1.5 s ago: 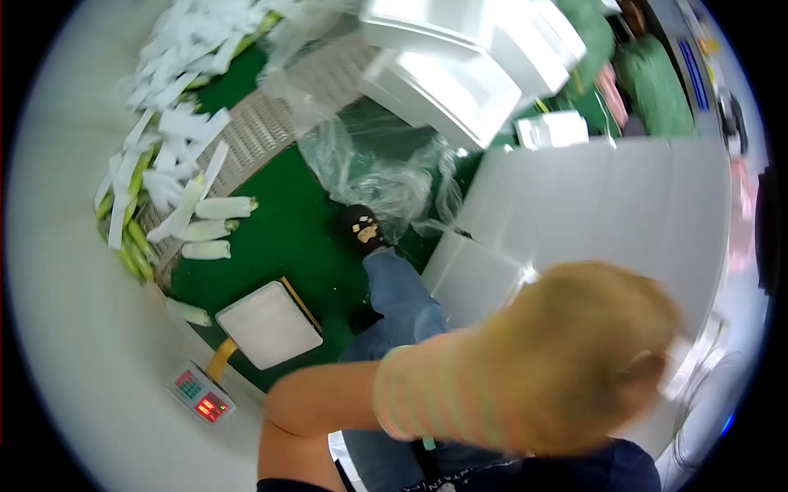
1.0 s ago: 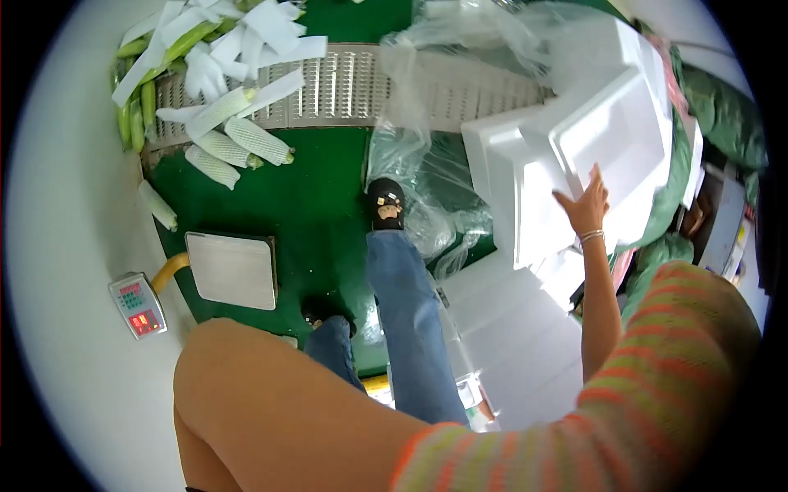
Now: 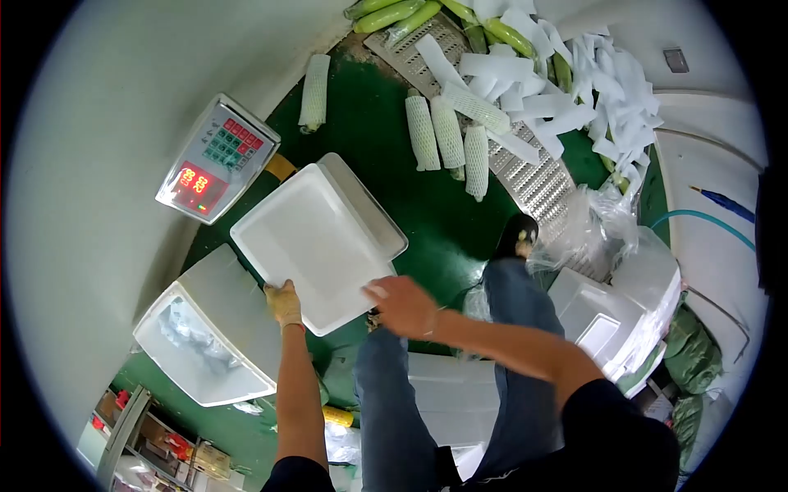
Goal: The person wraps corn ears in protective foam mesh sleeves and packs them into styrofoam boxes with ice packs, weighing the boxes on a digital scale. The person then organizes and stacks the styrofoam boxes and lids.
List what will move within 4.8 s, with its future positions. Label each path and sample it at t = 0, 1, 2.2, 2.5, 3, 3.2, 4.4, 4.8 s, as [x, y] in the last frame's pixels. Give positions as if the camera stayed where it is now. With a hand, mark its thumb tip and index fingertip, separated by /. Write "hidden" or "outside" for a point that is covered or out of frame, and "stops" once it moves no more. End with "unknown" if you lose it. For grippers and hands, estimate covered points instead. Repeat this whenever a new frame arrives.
corn ear in foam mesh: [315, 92] [407, 119] [348, 204] [330, 232] hidden hidden hidden [323, 232]
corn ear in foam mesh: [477, 161] [477, 161] [477, 161] [477, 161] [477, 161] [477, 161] [467, 167] [438, 188]
corn ear in foam mesh: [475, 108] [467, 111] [313, 227] [529, 275] [562, 205] [572, 202] [456, 161] [409, 221]
corn ear in foam mesh: hidden hidden hidden hidden hidden hidden [488, 165] [473, 206]
left hand: [292, 283]/[273, 285] [411, 128]/[399, 126] [296, 242]/[268, 238] [326, 218]/[296, 206] [570, 212]/[560, 207] [577, 192]/[565, 202] [466, 168]/[458, 161] [435, 236]/[416, 221]
right hand: [384, 313]/[369, 291] [462, 118]/[459, 111] [326, 262]/[339, 218] [531, 281]/[518, 258] [611, 201]/[613, 188] [637, 174]/[646, 163] [490, 167]/[488, 155] [474, 238]/[462, 205]

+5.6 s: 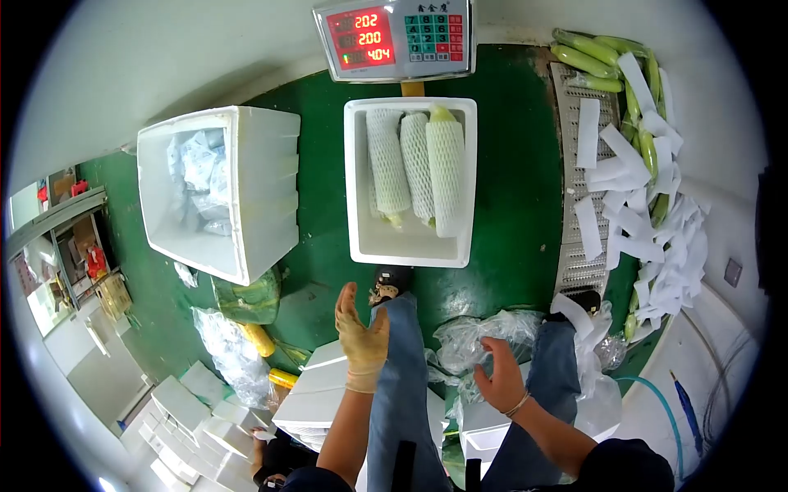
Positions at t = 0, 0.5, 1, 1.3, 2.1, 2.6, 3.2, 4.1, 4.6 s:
corn ear in foam mesh: [388, 164] [388, 164] [380, 161] [375, 165] [375, 165] [375, 165] [377, 148] [618, 255] [618, 255]
plastic ice pack: hidden hidden hidden hidden [279, 192] [383, 310] [327, 311] [485, 358] [527, 364]
left hand: [378, 310]/[352, 288] [411, 260]/[390, 221] [398, 205]/[367, 179] [372, 302]/[342, 274] [291, 278]/[296, 274] [331, 294]/[335, 287] [293, 274]/[328, 275] [541, 336]/[532, 345] [569, 342]/[549, 344]
right hand: [480, 368]/[486, 342] [466, 302]/[472, 269] [434, 176]/[445, 146] [369, 259]/[353, 223] [247, 177]/[242, 177] [327, 313]/[333, 285] [376, 174]/[394, 155] [638, 292]/[647, 288] [648, 320]/[656, 316]

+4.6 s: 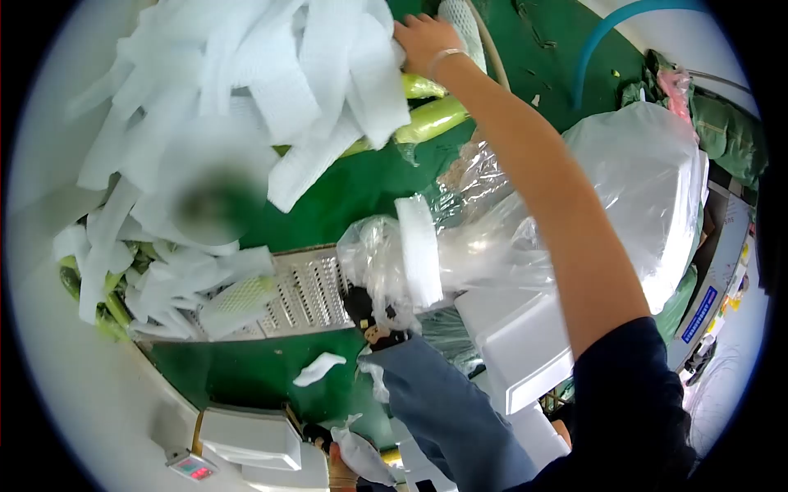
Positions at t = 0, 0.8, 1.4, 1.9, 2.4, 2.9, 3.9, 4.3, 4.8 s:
white styrofoam box: [250, 438] [250, 438] [250, 438] [250, 438] [253, 444] [255, 435] outside outside outside
corn ear in foam mesh: hidden [289, 440] outside stops
plastic ice pack: [362, 453] [430, 440] [432, 443] [342, 439] outside stops
left hand: [334, 438]/[349, 429] [356, 489]/[357, 481] outside outside [286, 481]/[283, 478] [269, 468]/[269, 464] outside outside outside
right hand: [414, 59]/[404, 29] [306, 462]/[300, 429] outside/[274, 490] outside [282, 480]/[264, 480] [291, 468]/[275, 451] outside outside outside

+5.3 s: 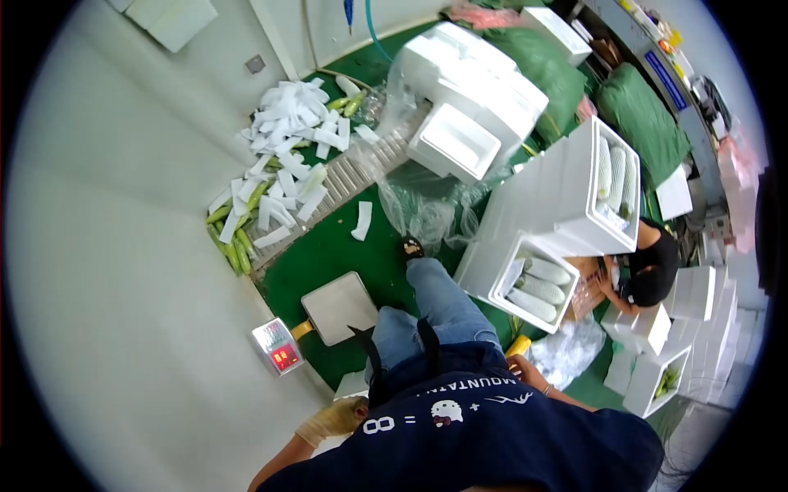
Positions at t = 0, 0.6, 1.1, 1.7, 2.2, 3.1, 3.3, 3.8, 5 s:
white styrofoam box: [533, 283] [533, 283] [533, 283] [536, 281] [534, 284] hidden hidden hidden [529, 249]
white styrofoam box: [456, 143] [456, 143] [456, 143] [456, 143] [456, 143] [456, 143] [457, 142] [418, 148] [320, 182]
white styrofoam box: hidden hidden hidden hidden hidden hidden [434, 140] [434, 140] [432, 169]
left hand: [368, 416]/[368, 413] [386, 424]/[389, 420] [466, 283]/[456, 274] [505, 290]/[492, 278] [399, 291]/[396, 290] [355, 210]/[359, 213] [356, 187]/[360, 196] [391, 142]/[372, 140] [305, 218]/[302, 224]
right hand: [504, 381]/[507, 369] [519, 370]/[519, 364] [532, 318]/[521, 329] [540, 315]/[537, 324] [539, 285]/[557, 290] [432, 158]/[437, 152] [440, 153]/[448, 141] [404, 165]/[408, 162] [424, 194]/[430, 194]

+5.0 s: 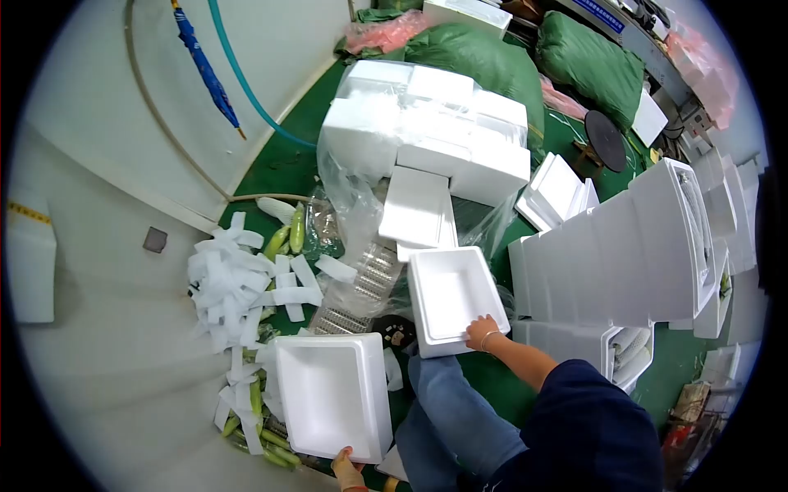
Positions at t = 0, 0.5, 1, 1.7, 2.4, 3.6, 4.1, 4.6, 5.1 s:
white styrofoam box: [332, 396] [364, 355] [414, 294] hidden hidden hidden hidden hidden hidden
white styrofoam box: [457, 299] [465, 336] [412, 338] hidden hidden hidden hidden hidden hidden
bunch of white foam mesh sleeves: [228, 280] [228, 280] [228, 280] [211, 307] [206, 290] [213, 288] [225, 289] [229, 303] [231, 314]
corn ear in foam mesh: hidden hidden hidden [233, 259] [231, 253] [260, 327] [260, 327] [260, 327] hidden
corn ear in foam mesh: [276, 209] [276, 209] [276, 209] [276, 209] [276, 209] [277, 209] [256, 245] [256, 269] [257, 294]
left hand: [349, 449]/[346, 448] [350, 407]/[343, 406] [358, 346]/[346, 344] [220, 336]/[218, 329] [232, 307]/[217, 304] [199, 306]/[184, 316] [229, 308]/[216, 305] [211, 326]/[212, 325] [291, 322]/[277, 311]
right hand: [468, 343]/[473, 335] [481, 344]/[491, 328] [400, 302]/[395, 284] [218, 316]/[218, 295] [241, 255]/[234, 238] [273, 203]/[276, 191] [264, 252]/[257, 239] [262, 306]/[252, 299] [299, 240]/[287, 239]

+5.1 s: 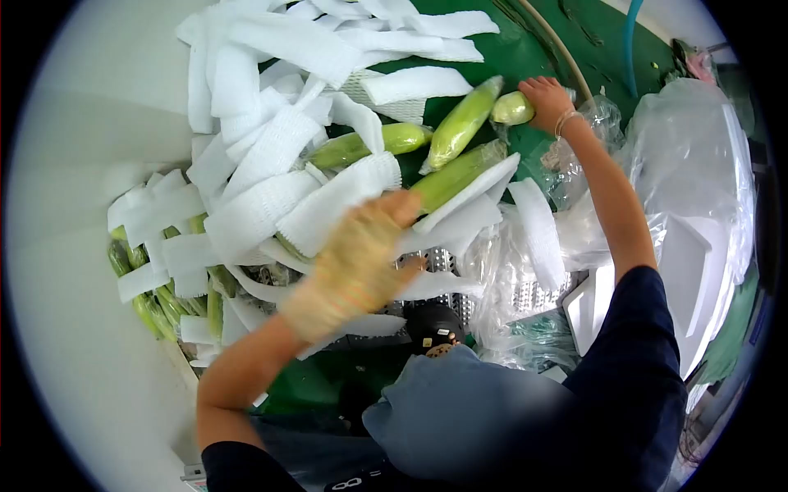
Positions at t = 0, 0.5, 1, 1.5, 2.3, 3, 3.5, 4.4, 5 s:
green corn ear in plastic wrap: [517, 107] [305, 174] [349, 164] stops
green corn ear in plastic wrap: [458, 176] [458, 176] [458, 176] [458, 176] [418, 155] [424, 180] [429, 213] [403, 218] [403, 218]
green corn ear in plastic wrap: [463, 123] [463, 123] [463, 123] [463, 123] [463, 123] [463, 123] [463, 123] [498, 127] [488, 139]
white foam mesh sleeve: [538, 234] [538, 234] [532, 236] [466, 299] [471, 154] [424, 192] [431, 216] [403, 218] [403, 218]
white foam mesh sleeve: hidden hidden hidden hidden hidden [492, 188] [492, 188] [570, 160] [485, 193]
left hand: [401, 246]/[404, 190] [227, 191]/[231, 174] [394, 336]/[402, 319] [326, 343]/[308, 318] [414, 158]/[414, 151] [421, 199]/[422, 173] [426, 253]/[399, 216] [503, 118]/[494, 116] [482, 178]/[478, 180]
right hand: [532, 115]/[521, 90] [339, 196]/[348, 160] [527, 199]/[536, 176] [509, 248]/[505, 222] [476, 176]/[460, 169] [456, 167]/[448, 183] [489, 169]/[500, 154] [526, 146]/[524, 142] [500, 169]/[505, 185]

